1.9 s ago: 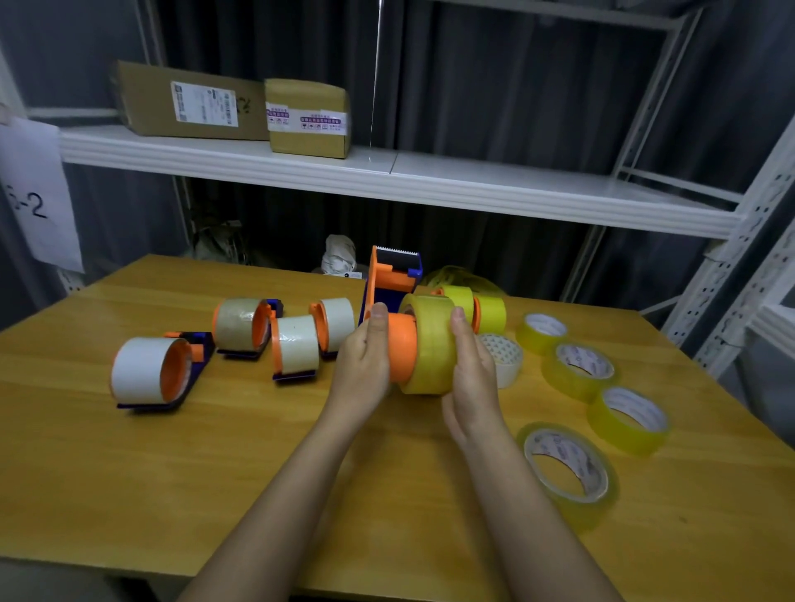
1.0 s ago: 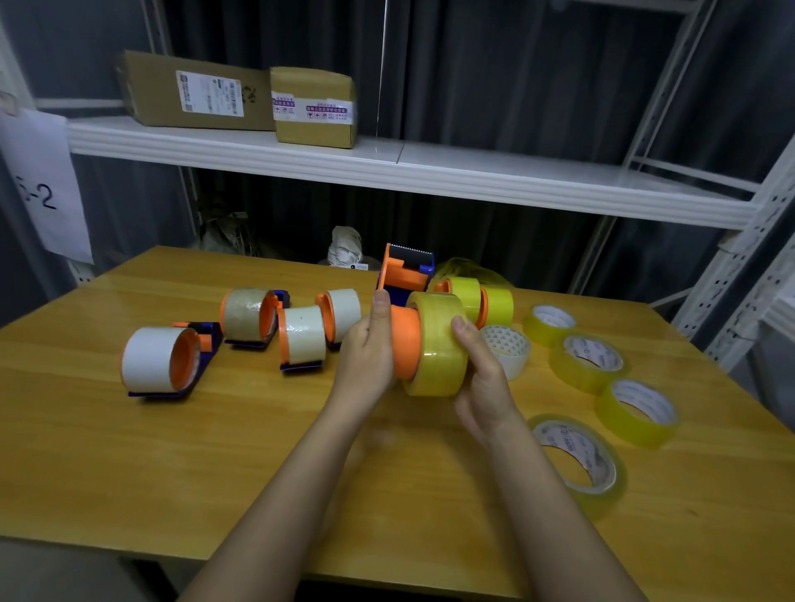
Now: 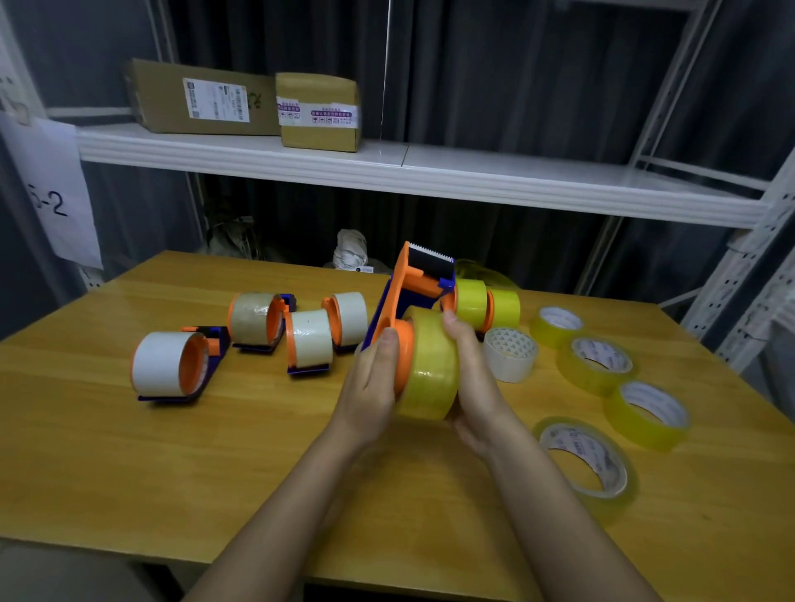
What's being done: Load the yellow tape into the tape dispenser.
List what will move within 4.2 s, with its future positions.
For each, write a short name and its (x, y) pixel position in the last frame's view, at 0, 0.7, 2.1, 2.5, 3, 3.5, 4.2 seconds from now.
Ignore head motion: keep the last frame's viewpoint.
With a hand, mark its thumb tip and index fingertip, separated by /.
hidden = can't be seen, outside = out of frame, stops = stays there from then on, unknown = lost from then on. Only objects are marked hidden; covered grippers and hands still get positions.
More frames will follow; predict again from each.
yellow tape roll: (430, 364) (419, 352) (425, 373) (425, 371) (422, 380) (408, 394) (410, 407)
orange and blue tape dispenser: (405, 313) (432, 336) (424, 402) (424, 406) (430, 409) (424, 413) (430, 410)
left hand: (396, 328)/(416, 353) (459, 383)/(403, 309) (389, 309)/(405, 346) (375, 295)/(387, 353) (397, 327)/(414, 341) (395, 361)/(414, 356) (403, 391)/(419, 382)
right hand: (434, 311)/(408, 320) (447, 326)/(408, 338) (485, 325)/(441, 351) (491, 308)/(438, 332) (453, 309)/(433, 341) (440, 350)/(419, 342) (399, 410)/(422, 351)

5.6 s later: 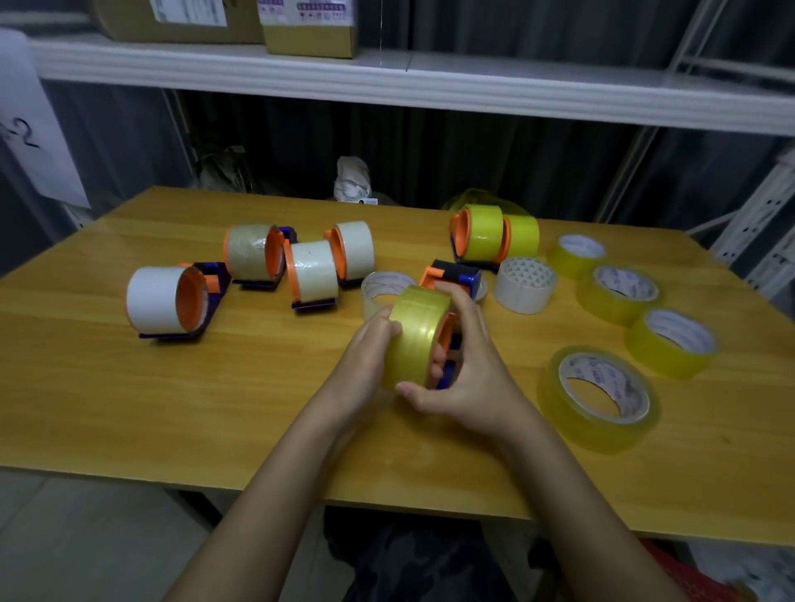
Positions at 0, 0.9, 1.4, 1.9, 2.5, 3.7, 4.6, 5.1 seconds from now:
yellow tape roll: (417, 338) (418, 325) (418, 328) (414, 340) (419, 342) (416, 358) (409, 368) (403, 369)
orange and blue tape dispenser: (440, 325) (437, 306) (435, 305) (422, 316) (422, 318) (419, 335) (421, 358) (416, 358)
left hand: (403, 318)/(433, 317) (408, 323)/(435, 294) (410, 316)/(436, 303) (416, 310)/(439, 306) (424, 308)/(437, 310) (426, 317)/(439, 332) (431, 300)/(434, 349) (431, 311)/(401, 356)
right hand: (395, 389)/(431, 280) (401, 378)/(436, 274) (410, 350)/(432, 272) (428, 324)/(429, 307) (438, 321)/(435, 314) (451, 306)/(445, 316) (430, 314)/(426, 315) (448, 308)/(441, 316)

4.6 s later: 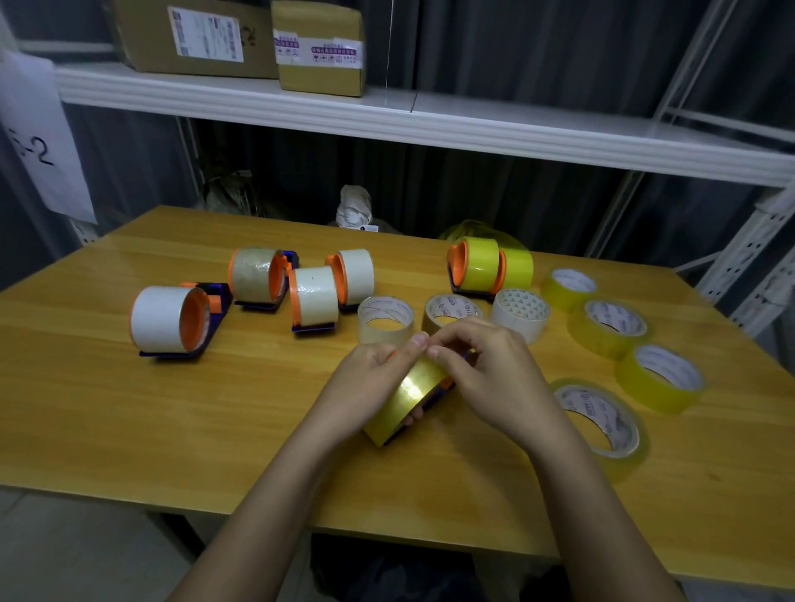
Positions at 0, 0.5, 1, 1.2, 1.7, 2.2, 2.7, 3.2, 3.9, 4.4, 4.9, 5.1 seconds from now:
yellow tape roll: (406, 397) (401, 398) (403, 397) (397, 397) (400, 384) (397, 384) (394, 374) (394, 384) stops
orange and blue tape dispenser: (419, 387) (413, 388) (415, 388) (411, 388) (419, 358) stops
left hand: (429, 331)/(431, 378) (430, 343)/(398, 385) (436, 341)/(399, 381) (432, 338)/(389, 379) (428, 362)/(410, 379) (410, 363)/(407, 369) (429, 356)/(402, 353) (426, 379)/(407, 373) (423, 373)/(398, 374) (419, 376)/(396, 378) (417, 377)/(400, 373) (416, 377)/(402, 370)
right hand: (428, 344)/(424, 345) (446, 338)/(438, 346) (433, 331)/(434, 351) (437, 336)/(439, 356) (456, 327)/(455, 340) (469, 315)/(468, 326) (460, 303)/(459, 320) (466, 322)/(461, 336) (489, 333)/(485, 354) (485, 334)/(481, 355) (481, 321)/(476, 341) (478, 316)/(473, 334)

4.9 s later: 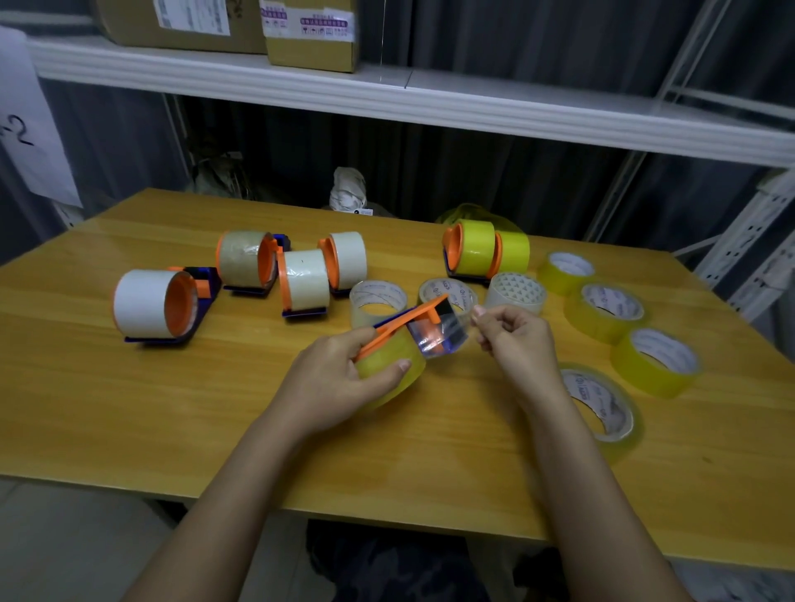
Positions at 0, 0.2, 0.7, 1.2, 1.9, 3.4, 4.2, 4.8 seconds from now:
yellow tape roll: (386, 366) (386, 365) (381, 366) (376, 367) (376, 364) (366, 343) (360, 340) (359, 340)
orange and blue tape dispenser: (411, 338) (410, 337) (408, 335) (401, 334) (402, 335) (393, 325) stops
left hand: (408, 361)/(392, 357) (407, 360)/(394, 354) (402, 360)/(394, 347) (393, 358)/(389, 349) (397, 354)/(385, 356) (375, 292)/(369, 292) (379, 294)/(372, 293) (370, 295)/(371, 297)
right hand: (475, 305)/(470, 324) (472, 299)/(466, 317) (457, 282)/(451, 291) (446, 275)/(442, 281) (463, 291)/(455, 301) (460, 248)/(451, 265) (475, 246)/(465, 265) (435, 296)/(422, 310)

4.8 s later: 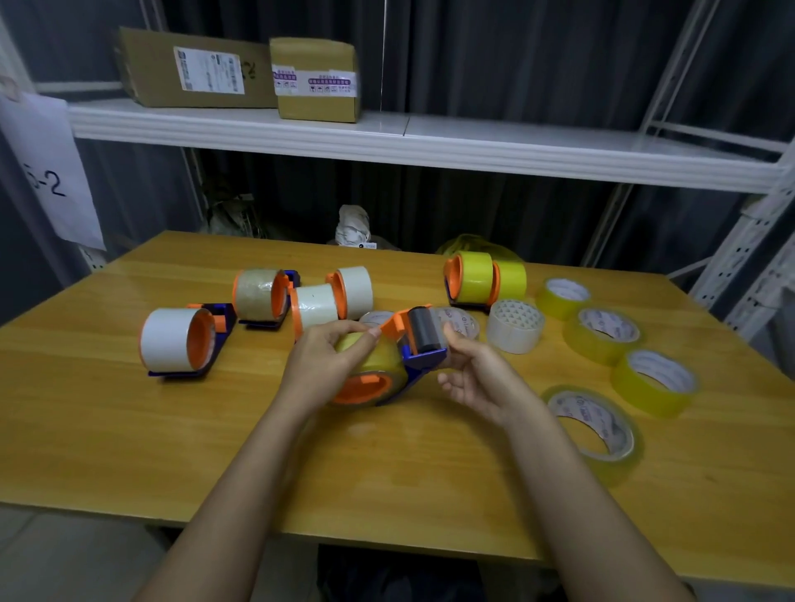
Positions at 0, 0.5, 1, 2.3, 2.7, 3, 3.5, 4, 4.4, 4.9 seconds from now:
yellow tape roll: (368, 369) (371, 370) (367, 368) (367, 367) (367, 369) (365, 368) (366, 368) (381, 343) (397, 301) (407, 259)
orange and blue tape dispenser: (396, 355) (402, 356) (395, 350) (395, 351) (395, 351) (392, 350) (392, 349) (393, 313) (412, 269) (406, 245)
left hand: (377, 326)/(377, 328) (384, 319)/(378, 321) (371, 318)/(374, 323) (373, 318)/(374, 323) (373, 317)/(373, 322) (373, 317)/(372, 321) (372, 314)/(370, 317) (350, 272)/(363, 316) (388, 232)/(401, 249) (388, 229)/(389, 226)
right hand: (437, 325)/(425, 339) (448, 317)/(437, 328) (485, 307)/(481, 305) (431, 307)/(425, 314) (431, 335)/(417, 328) (466, 295)/(457, 273) (438, 336)/(432, 322) (405, 333)/(432, 290) (384, 315)/(427, 257) (408, 231)/(413, 246)

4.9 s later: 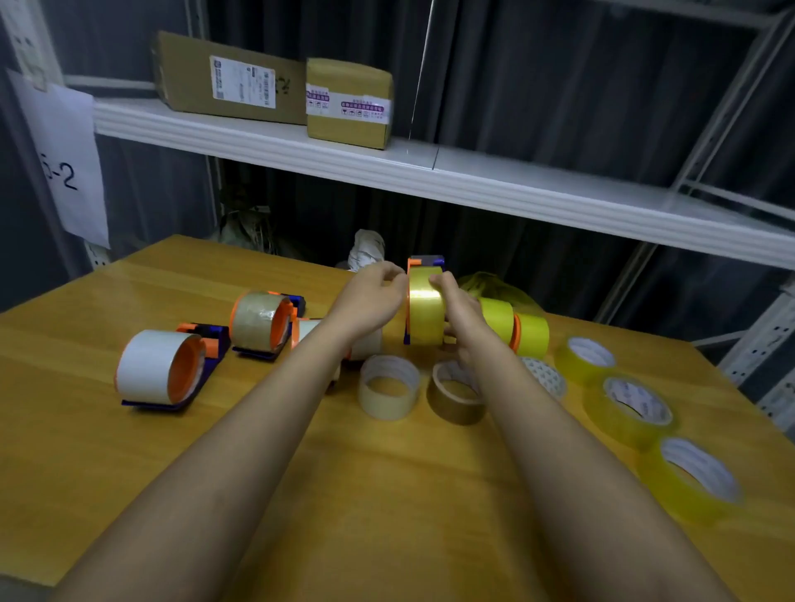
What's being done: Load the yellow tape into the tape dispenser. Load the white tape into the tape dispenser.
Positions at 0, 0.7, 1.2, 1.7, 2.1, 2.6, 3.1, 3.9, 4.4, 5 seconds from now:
orange and blue tape dispenser: (426, 294) (418, 323) (436, 325) stops
tape dispenser with white tape: (364, 344) (364, 344) (352, 328) (344, 292) (419, 294) (418, 425) (415, 477) (410, 462) (433, 442) (433, 436)
left hand: (407, 270)/(408, 266) (363, 294)/(363, 294) (339, 300)/(338, 295) (332, 278)/(337, 269) (427, 283)/(435, 293) (393, 313)/(389, 357) (410, 361)/(418, 389) (394, 437)/(392, 372) (432, 428)/(412, 378) (422, 429)/(410, 370)
right hand: (428, 274)/(430, 288) (439, 275)/(447, 299) (350, 344)/(341, 290) (351, 320)/(354, 257) (387, 325)/(436, 248) (455, 390)/(457, 339) (420, 471)/(419, 386) (411, 463)/(423, 390) (440, 447)/(449, 385) (434, 446)/(449, 385)

